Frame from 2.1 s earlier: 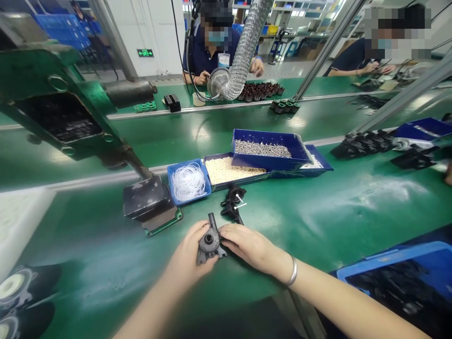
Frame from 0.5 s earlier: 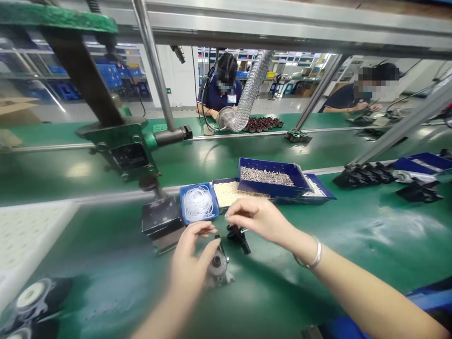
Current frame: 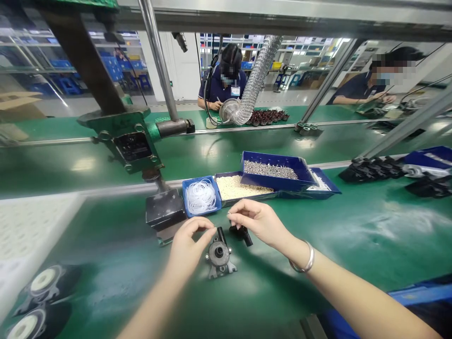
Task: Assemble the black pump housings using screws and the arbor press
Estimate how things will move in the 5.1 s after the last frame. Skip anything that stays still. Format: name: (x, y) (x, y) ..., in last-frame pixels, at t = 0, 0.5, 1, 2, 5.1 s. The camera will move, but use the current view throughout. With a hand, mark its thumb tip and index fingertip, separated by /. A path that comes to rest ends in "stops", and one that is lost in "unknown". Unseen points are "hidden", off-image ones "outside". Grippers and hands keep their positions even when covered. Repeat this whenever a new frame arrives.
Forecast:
left hand: (214, 228)/(214, 232) (213, 234)/(215, 239) (216, 238)/(219, 243) (218, 274)/(220, 241) (230, 286)/(237, 261)
right hand: (228, 217)/(231, 217) (237, 221)/(235, 217) (236, 226)/(234, 224) (231, 271)/(223, 271) (319, 225)/(314, 216)

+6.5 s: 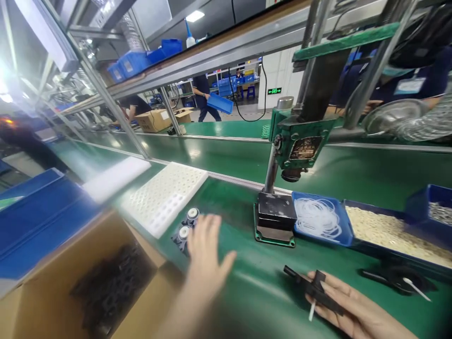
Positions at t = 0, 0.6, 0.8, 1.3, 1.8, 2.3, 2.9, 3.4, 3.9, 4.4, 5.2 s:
black pump cover with white shaft: (315, 289) (312, 275) (313, 269) (307, 271) (311, 269) (310, 269) (310, 270) (312, 270) (314, 271) (321, 265) (295, 268)
black pump body with white rotor: (184, 236) (259, 274) (280, 274) (280, 274) (280, 274) (280, 274) (280, 274) (280, 274) (280, 274) (281, 277) (288, 292)
left hand: (228, 252)/(217, 224) (267, 300)/(256, 252) (266, 264)/(254, 228) (271, 241)/(257, 199) (268, 225)/(256, 205) (268, 226)/(256, 208) (271, 224)/(258, 202) (270, 219)/(259, 194) (271, 221)/(261, 195) (285, 296)/(281, 246) (295, 310)/(286, 260)
right hand: (320, 284)/(307, 273) (315, 265)/(316, 264) (316, 261)/(320, 267) (321, 264)/(317, 268) (330, 265)/(322, 265) (329, 264)/(323, 265) (329, 265)/(323, 266) (327, 264)/(323, 264) (320, 260)/(326, 266) (328, 257)/(324, 255) (294, 265)/(295, 260)

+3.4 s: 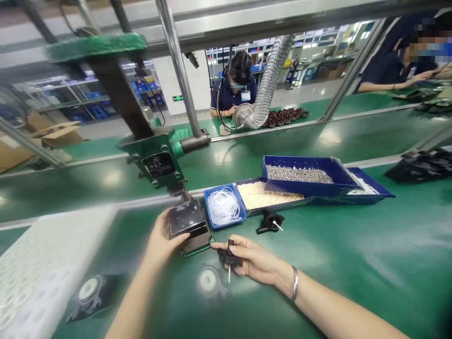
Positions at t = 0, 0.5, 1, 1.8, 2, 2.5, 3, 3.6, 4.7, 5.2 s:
black pump cover with white shaft: (230, 257) (230, 257) (230, 249) (208, 273) (216, 279) (216, 285) (216, 290) (216, 292) (215, 290) (177, 244)
black pump body with white rotor: (209, 282) (209, 282) (210, 286) (221, 291) (221, 294) (217, 298) (216, 297) (215, 295) (215, 293) (182, 251)
left hand: (187, 231)/(173, 209) (188, 233)/(174, 209) (214, 309)/(199, 258) (226, 311)/(211, 263) (228, 312)/(210, 260) (229, 314)/(219, 274) (230, 317)/(217, 276) (231, 314)/(215, 277) (229, 311)/(215, 279) (198, 274)/(178, 245)
right hand: (232, 250)/(233, 248) (229, 247)/(235, 247) (231, 242)/(231, 240) (208, 275)/(209, 266) (211, 288)/(209, 278) (213, 288)/(224, 285) (212, 290)/(225, 287) (212, 292)/(225, 289) (211, 294)/(224, 289) (208, 197)/(218, 177)

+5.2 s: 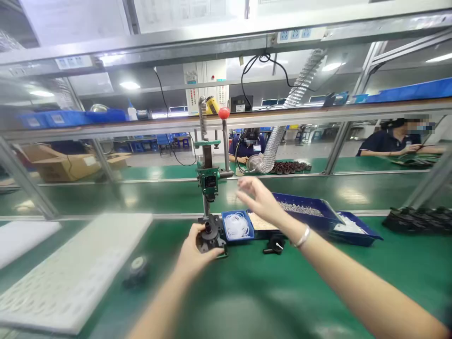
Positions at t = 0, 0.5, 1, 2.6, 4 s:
black pump cover with white shaft: (209, 232) (212, 214) (212, 213) (210, 215) (257, 276)
black pump body with white rotor: (209, 242) (213, 221) (213, 220) (211, 221) (258, 284)
press lever with red knob: (225, 139) (244, 158) (252, 192) (251, 169) (229, 153)
left hand: (221, 253)/(209, 233) (220, 225)/(211, 211) (220, 225)/(211, 212) (218, 229)/(209, 213) (260, 289)/(263, 278)
right hand: (236, 195)/(240, 189) (251, 132)/(246, 146) (253, 203)/(258, 214) (257, 156)/(248, 152) (281, 203)/(283, 206)

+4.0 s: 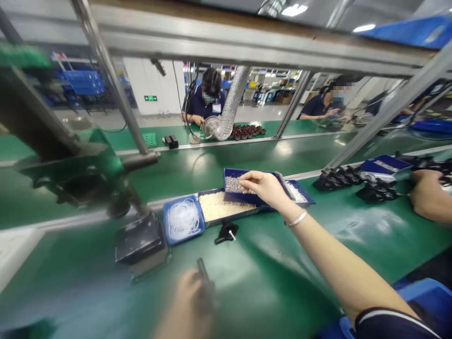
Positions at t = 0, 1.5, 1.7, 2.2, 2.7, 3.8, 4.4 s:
black pump cover with white shaft: (203, 284) (203, 290) (203, 291) (203, 290) (201, 291) (191, 294) (192, 295)
black pump body with white rotor: (203, 297) (203, 302) (203, 303) (203, 301) (202, 304) (193, 310) (193, 310)
pinch of small silver screws: hidden hidden hidden (241, 177) (208, 231) (188, 262) (186, 273)
left hand: (207, 298)/(210, 284) (202, 309)/(209, 294) (205, 305)/(210, 285) (205, 303)/(212, 285) (201, 312)/(200, 281) (175, 275)/(180, 268) (183, 299)/(187, 302)
right hand: (237, 186)/(238, 187) (237, 189)/(236, 185) (238, 187)/(241, 187) (236, 177)/(239, 177) (211, 231)/(211, 229) (190, 264)/(187, 267) (198, 270)/(186, 265)

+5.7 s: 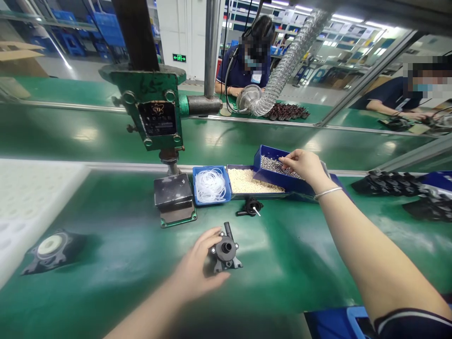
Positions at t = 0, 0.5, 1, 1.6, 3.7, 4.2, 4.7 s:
pinch of small silver screws: (280, 161) (238, 249) (227, 264) (229, 266) hidden hidden hidden
right hand: (279, 159)/(284, 164) (247, 248)/(243, 249) (231, 270)/(229, 269) (237, 274)/(231, 271) (401, 209)/(423, 206) (395, 210)/(430, 211) (311, 223)/(303, 217)

